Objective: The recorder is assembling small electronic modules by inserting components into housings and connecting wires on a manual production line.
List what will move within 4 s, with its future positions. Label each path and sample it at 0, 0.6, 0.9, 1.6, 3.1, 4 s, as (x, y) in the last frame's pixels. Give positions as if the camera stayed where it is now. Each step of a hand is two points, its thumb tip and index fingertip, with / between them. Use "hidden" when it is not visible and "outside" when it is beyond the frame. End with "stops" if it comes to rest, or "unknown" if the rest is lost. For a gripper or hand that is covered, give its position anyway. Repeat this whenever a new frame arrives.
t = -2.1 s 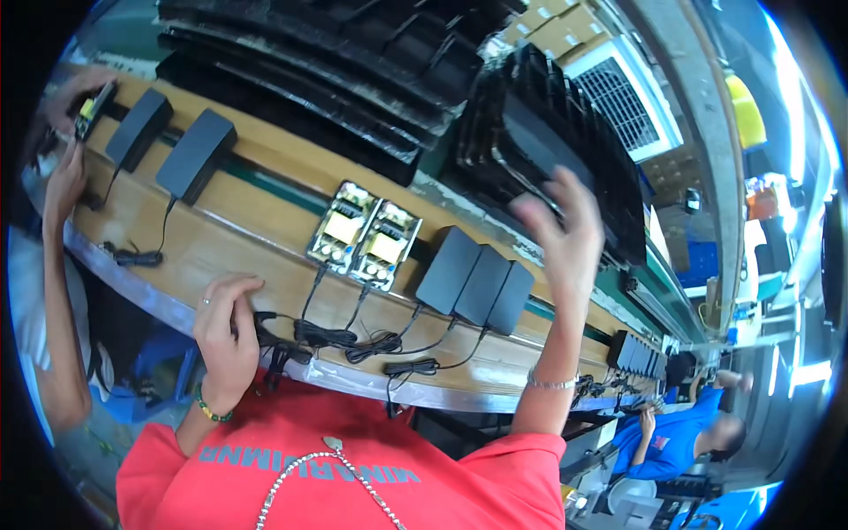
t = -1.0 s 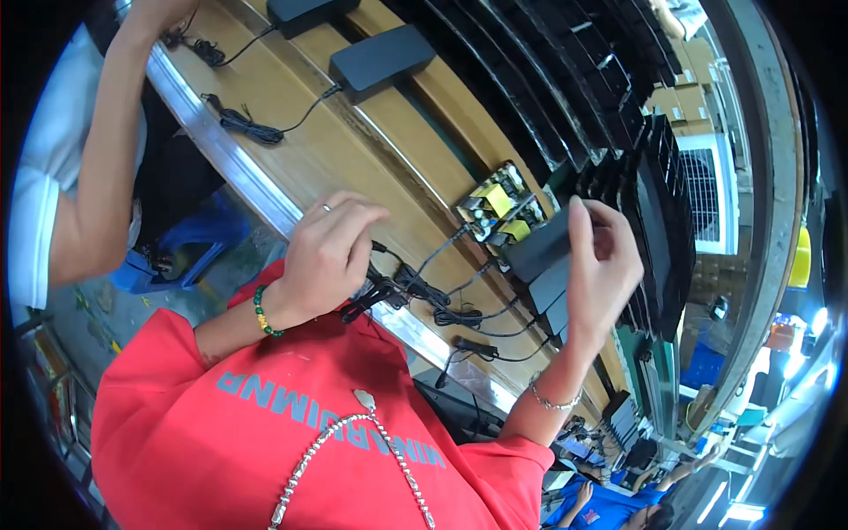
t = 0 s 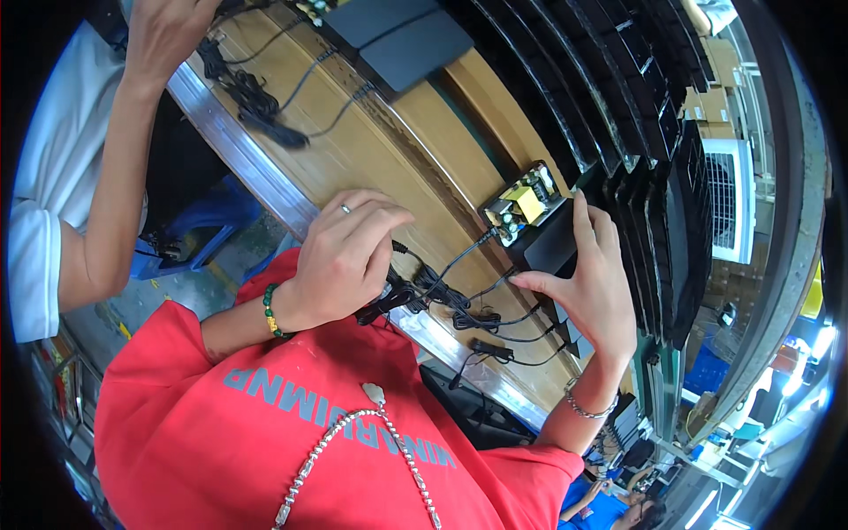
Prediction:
black adapter cover: (549, 244) (557, 246) (568, 271) stops
black adapter cover: hidden hidden hidden (685, 297) (544, 229) (557, 242)
right hand: (523, 278)/(584, 191) (524, 262)/(590, 189) (679, 292)/(690, 306) (660, 310)/(695, 344) (514, 268)/(571, 180) outside

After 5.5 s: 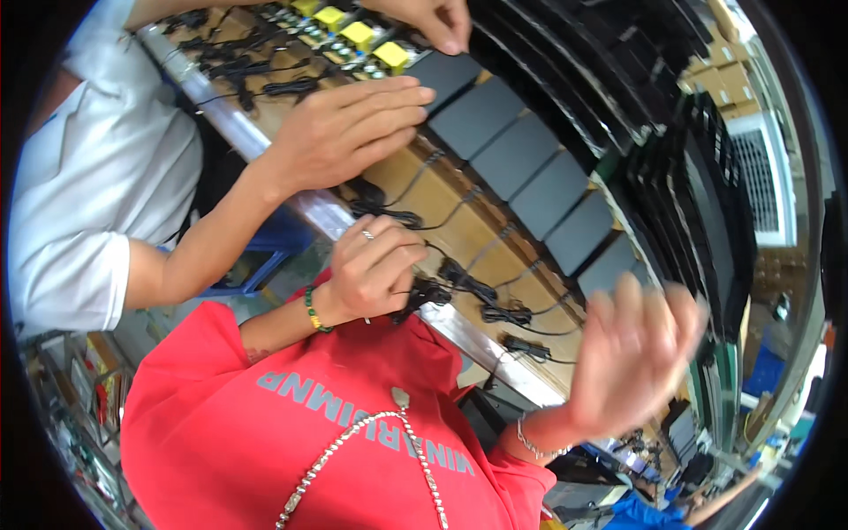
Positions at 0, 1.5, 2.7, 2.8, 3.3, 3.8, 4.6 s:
black power adapter with cable: (477, 117) (507, 124) (656, 362) stops
black power adapter with cable: (441, 77) (441, 77) (441, 77) (478, 119) (627, 313) (607, 308) (607, 308)
left hand: (401, 255)/(418, 249) (387, 244)/(404, 249) (400, 235)/(425, 238) (416, 240)/(444, 246) (433, 279)/(455, 284) (456, 286)/(476, 293) (409, 272)/(428, 276)
right hand: (706, 320)/(679, 332) (479, 101)/(476, 76) (560, 226)/(568, 180) (467, 180)/(473, 122) (613, 315)/(625, 310) (722, 312)/(743, 334) (716, 249)/(741, 264)

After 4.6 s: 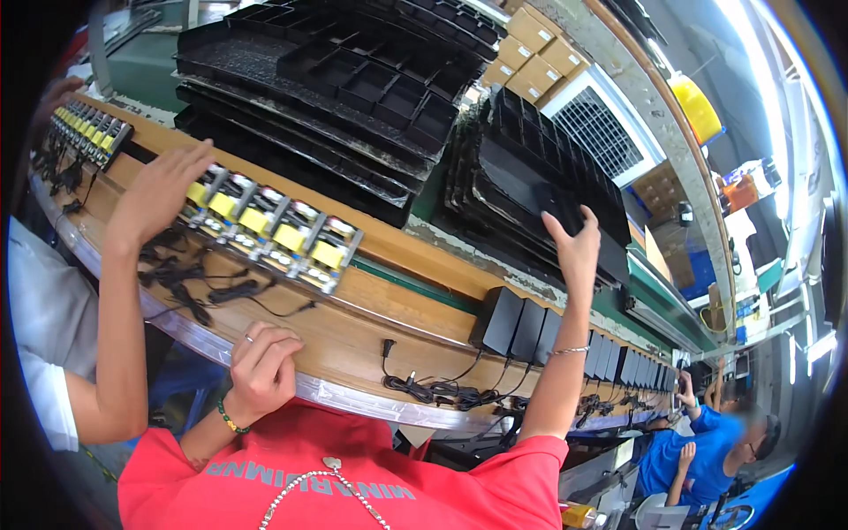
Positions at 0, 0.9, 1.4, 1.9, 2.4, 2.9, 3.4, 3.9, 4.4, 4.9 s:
black adapter cover: (559, 212) (462, 228) (453, 287) (425, 265) (427, 228) (399, 231) (404, 232) (405, 236) (379, 224) (368, 229)
open adapter circuit board with cable: (329, 253) (329, 253) (329, 253) (367, 273) (368, 275) (367, 282) (369, 284) (372, 286) (363, 296) (363, 296)
open adapter circuit board with cable: (290, 236) (290, 236) (290, 236) (290, 236) (290, 236) (290, 236) (290, 236) (290, 236) (318, 264) (326, 269)
left hand: (279, 350)/(290, 346) (199, 316)/(206, 311) (263, 340)/(271, 325) (358, 339)/(351, 327) (356, 337)/(350, 333) (356, 327)/(349, 317) (354, 309)/(355, 325) (360, 310)/(365, 336) (322, 320)/(312, 304) (325, 322)/(325, 321)
right hand: (550, 218)/(588, 213) (477, 227)/(506, 211) (456, 233)/(462, 230) (415, 281)/(416, 227) (414, 291)/(401, 215) (374, 264)/(387, 206) (374, 261)/(393, 207) (376, 259)/(394, 207) (353, 243)/(375, 187) (338, 255)/(359, 200)

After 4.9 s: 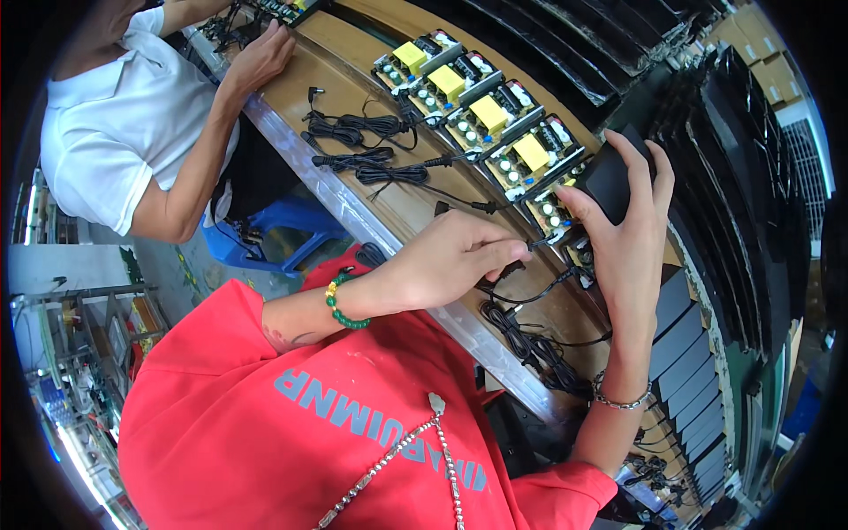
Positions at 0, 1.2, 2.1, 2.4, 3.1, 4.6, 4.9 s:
black adapter cover: (612, 176) (613, 175) (580, 139) (580, 140) (582, 141) (537, 94) (545, 103)
open adapter circuit board with cable: (531, 154) (531, 154) (526, 167) (526, 166) (527, 169) (516, 185) (516, 185)
open adapter circuit board with cable: (489, 115) (489, 115) (489, 115) (489, 115) (489, 115) (482, 132) (487, 135)
left hand: (520, 259)/(518, 255) (536, 229)/(530, 263) (491, 241)/(487, 225) (491, 232)/(490, 208) (489, 226)/(488, 210) (445, 180)/(441, 170) (464, 187)/(460, 189)
right hand: (567, 190)/(611, 138) (566, 194)/(611, 139) (535, 154)/(588, 101) (535, 155)/(588, 101) (535, 158)/(587, 103) (500, 114)/(553, 54) (500, 119)/(557, 64)

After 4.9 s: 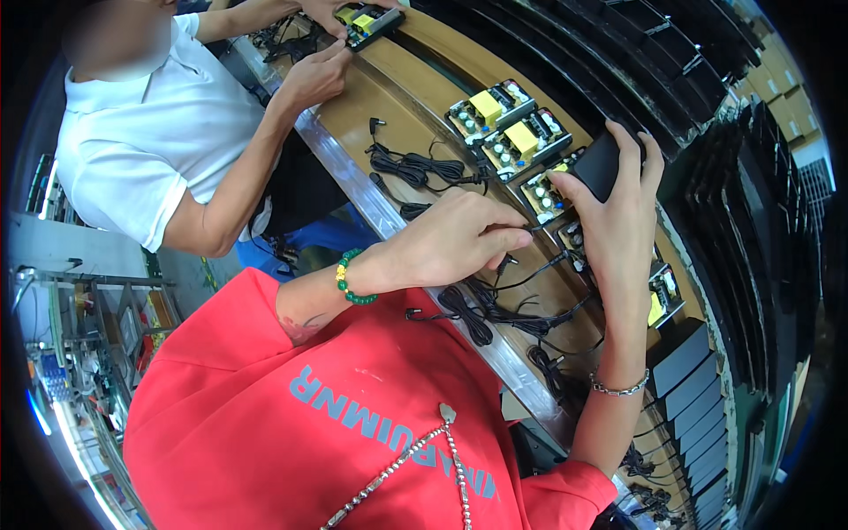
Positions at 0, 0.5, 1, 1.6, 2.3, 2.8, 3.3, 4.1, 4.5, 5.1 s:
black adapter cover: (603, 164) (602, 164) (605, 169) (605, 144) (604, 168) (605, 175) (606, 175) (601, 172) (598, 165) (594, 154)
open adapter circuit board with cable: (523, 139) (523, 139) (523, 139) (523, 139) (557, 194) (557, 203) (558, 204) (553, 205) (550, 205) (541, 201)
left hand: (525, 240)/(518, 239) (529, 228)/(520, 216) (532, 210)/(524, 242) (483, 207)/(477, 185) (530, 235)/(533, 262) (535, 247)/(528, 247) (525, 241)/(522, 246) (527, 217)/(515, 249) (523, 217)/(509, 245) (509, 205)/(500, 237)
right hand: (561, 175)/(616, 127) (559, 177)/(613, 128) (561, 182)/(615, 132) (561, 151)/(615, 94) (565, 179)/(616, 129) (564, 187)/(615, 137) (566, 189)/(616, 138) (559, 186)/(610, 135) (558, 180)/(608, 131) (548, 181)/(604, 135)

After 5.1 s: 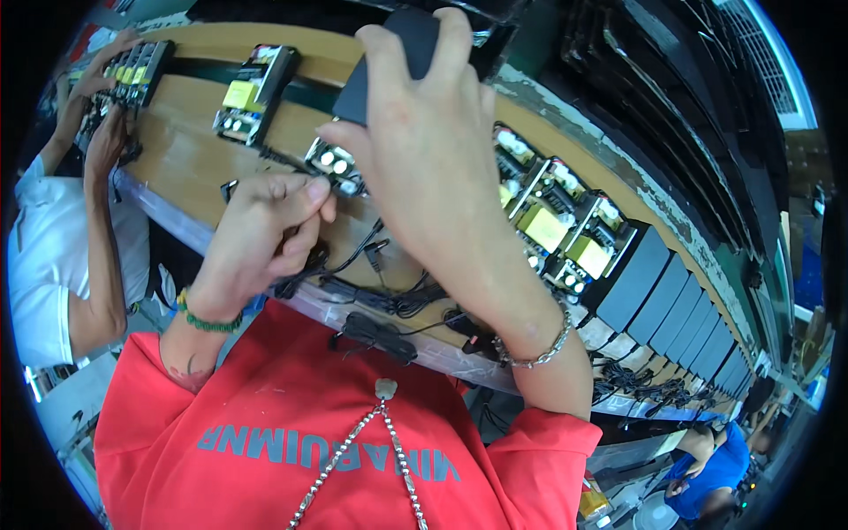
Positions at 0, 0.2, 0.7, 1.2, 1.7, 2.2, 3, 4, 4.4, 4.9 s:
black adapter cover: (387, 66) (420, 84) (312, 26) (317, 40) (318, 45) (319, 45) (320, 44) (324, 35) (604, 127) (706, 249)
open adapter circuit board with cable: (341, 159) (370, 155) hidden hidden hidden hidden hidden hidden (356, 133) (356, 133)
open adapter circuit board with cable: (252, 93) (252, 93) (252, 93) (270, 113) (276, 118) (281, 118) (284, 117) (280, 121) (293, 100) (280, 104)
left hand: (320, 177)/(327, 216) (347, 174)/(343, 216) (334, 151)/(324, 175) (286, 173)/(305, 183) (282, 152)/(292, 148) (283, 147)/(296, 159) (281, 145)/(291, 180) (289, 140)/(292, 186) (299, 148)/(305, 198) (285, 148)/(286, 200)
right hand: (348, 128)/(386, 38) (363, 119)/(390, 29) (284, 71)/outside (288, 80)/outside (289, 87)/(311, 2) (291, 90)/(312, 7) (292, 92)/(313, 15) (298, 86)/(307, 5) (554, 174)/(599, 66) (656, 273)/(721, 195)

